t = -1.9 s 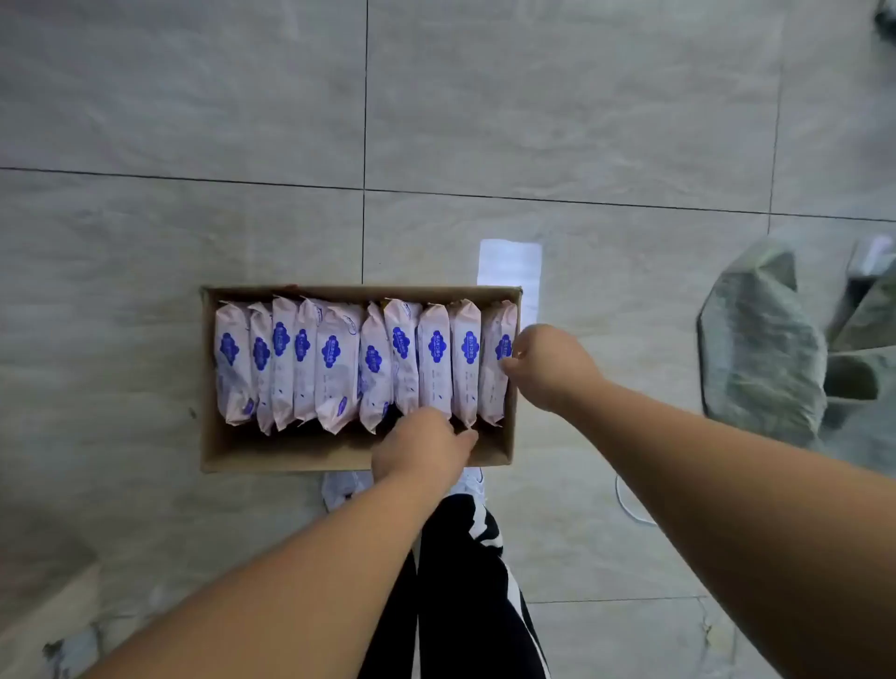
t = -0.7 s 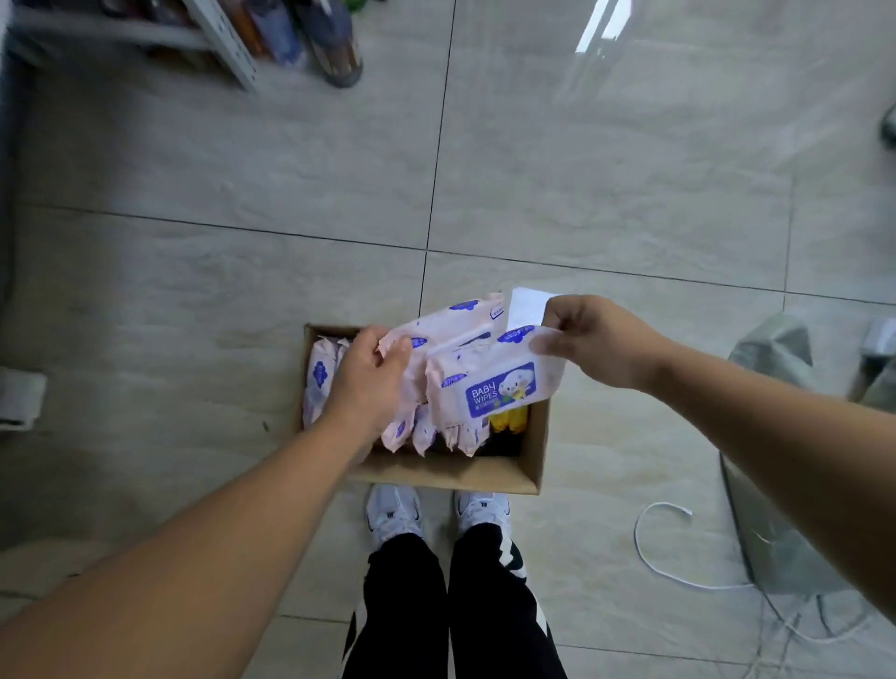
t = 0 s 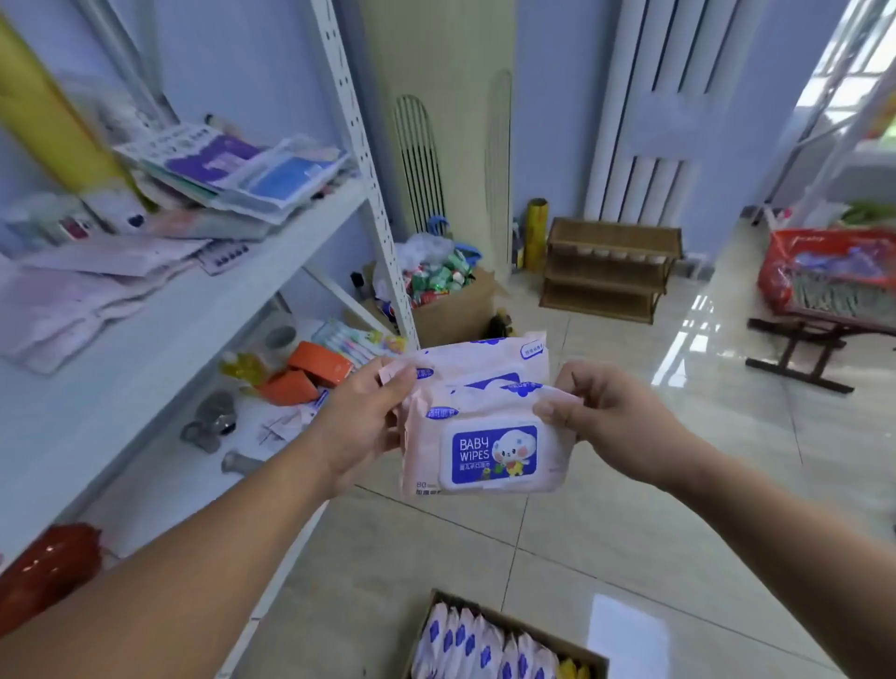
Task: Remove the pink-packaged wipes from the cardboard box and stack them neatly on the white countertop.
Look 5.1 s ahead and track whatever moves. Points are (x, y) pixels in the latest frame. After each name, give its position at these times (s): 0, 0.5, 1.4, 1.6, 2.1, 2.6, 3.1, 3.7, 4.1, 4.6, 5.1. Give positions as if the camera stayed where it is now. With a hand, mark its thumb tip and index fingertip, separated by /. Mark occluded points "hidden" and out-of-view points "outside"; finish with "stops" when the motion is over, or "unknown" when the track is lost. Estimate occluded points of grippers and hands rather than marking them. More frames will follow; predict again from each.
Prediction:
pink baby wipes pack: (487, 444) outside hidden hidden outside outside outside hidden outside stops
pink baby wipes pack: (469, 367) outside hidden hidden hidden hidden outside hidden outside stops
left hand: (410, 369)/(424, 369) outside unknown
right hand: (539, 403)/(565, 413) outside unknown

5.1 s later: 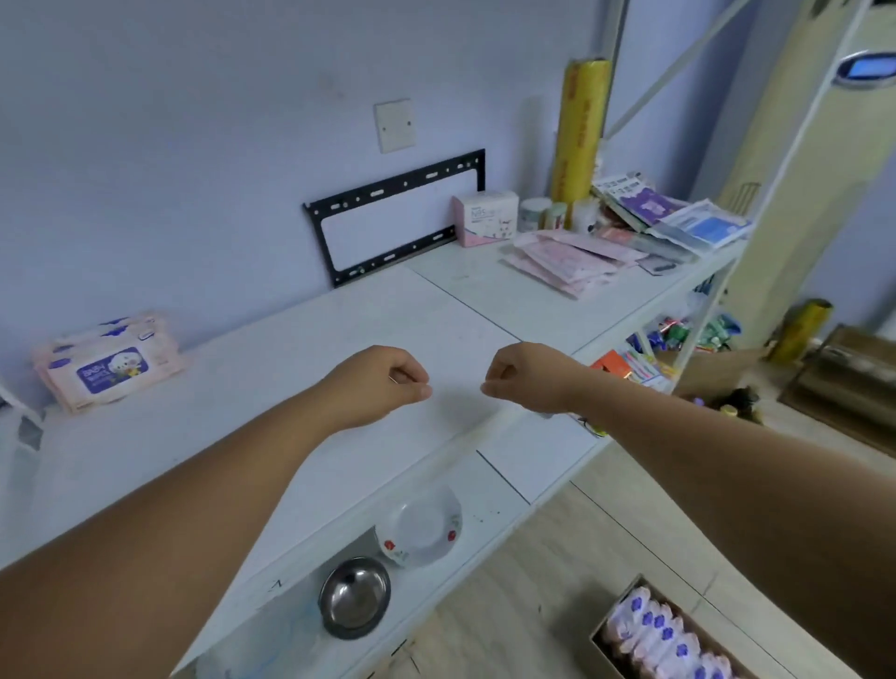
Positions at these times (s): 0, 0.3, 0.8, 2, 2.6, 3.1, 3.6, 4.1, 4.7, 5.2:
pink baby wipes pack: (715, 668) (715, 668) (715, 668) (715, 668) (715, 668) outside outside outside outside (889, 531)
pink baby wipes pack: (701, 665) (701, 665) (701, 665) (701, 665) (701, 665) outside outside outside (760, 634) (852, 493)
left hand: (432, 390)/(425, 384) (614, 414)/(605, 403) (855, 503)/(840, 492) (794, 673)/(780, 663) outside outside outside outside (739, 600)/(739, 605) (836, 464)/(830, 469)
right hand: (484, 386)/(496, 387) (665, 412)/(674, 418) outside outside outside outside outside outside outside outside

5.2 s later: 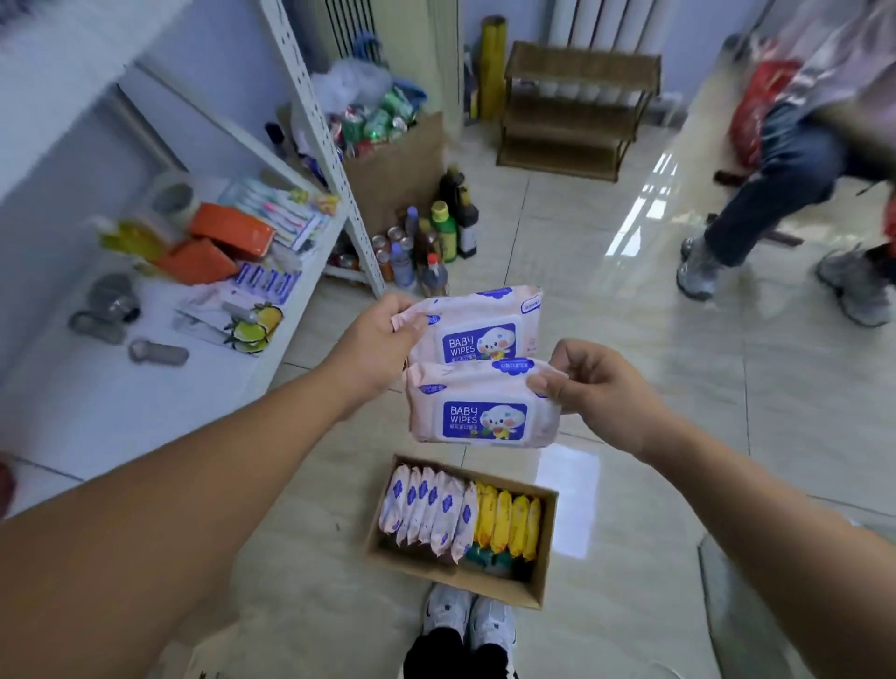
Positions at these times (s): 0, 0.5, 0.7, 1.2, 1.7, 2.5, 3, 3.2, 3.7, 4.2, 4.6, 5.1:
pink baby wipes pack: (473, 330) outside hidden hidden hidden hidden hidden hidden hidden hidden hidden hidden

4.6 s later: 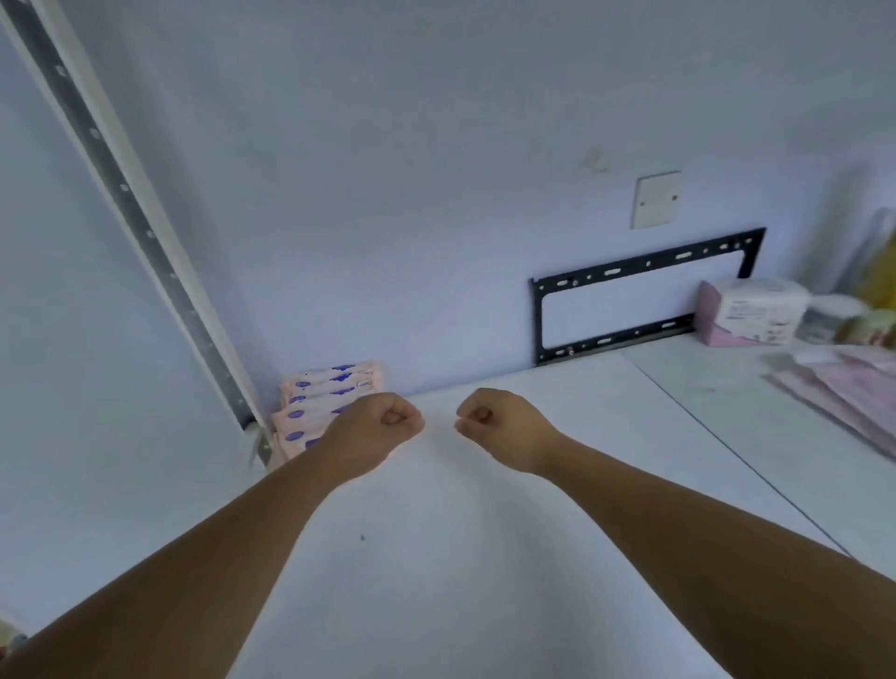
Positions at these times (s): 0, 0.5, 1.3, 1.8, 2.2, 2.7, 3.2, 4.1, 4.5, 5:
left hand: (424, 424)/(418, 427) (695, 605)/(690, 601) outside outside outside outside outside outside outside outside
right hand: (459, 421)/(463, 420) (760, 629)/(758, 622) outside outside outside outside outside outside outside outside

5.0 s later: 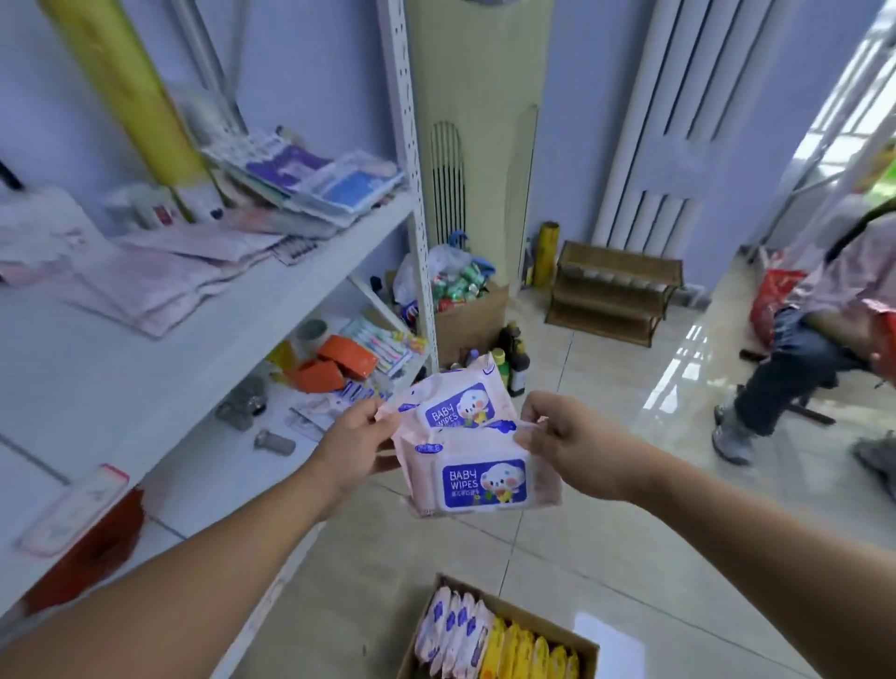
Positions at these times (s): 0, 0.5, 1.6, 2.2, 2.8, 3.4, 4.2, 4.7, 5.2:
pink baby wipes pack: (479, 470) (296, 326) hidden hidden hidden hidden hidden hidden hidden
pink baby wipes pack: (451, 403) (283, 243) hidden hidden outside outside outside outside outside
left hand: (396, 418)/(407, 425) (166, 251)/(182, 266) unknown
right hand: (517, 425)/(528, 436) (356, 247)/(383, 267) unknown

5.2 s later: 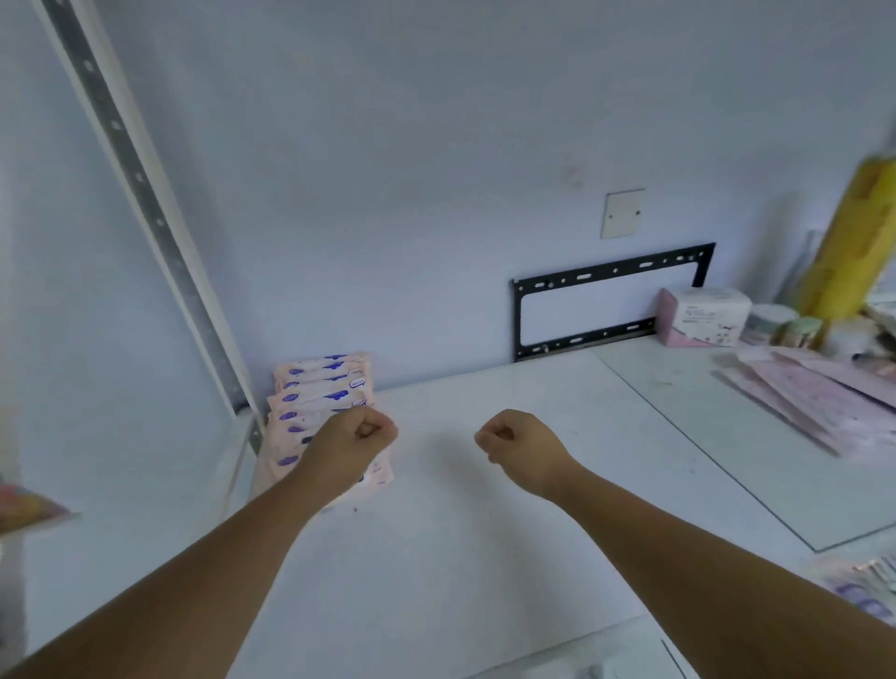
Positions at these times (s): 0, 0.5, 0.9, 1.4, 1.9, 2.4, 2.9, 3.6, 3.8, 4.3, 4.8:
left hand: (392, 430)/(390, 432) (594, 481)/(589, 481) (889, 607)/(883, 606) outside outside outside outside outside outside outside outside
right hand: (481, 433)/(485, 443) (699, 501)/(700, 511) outside outside outside outside outside outside outside outside outside

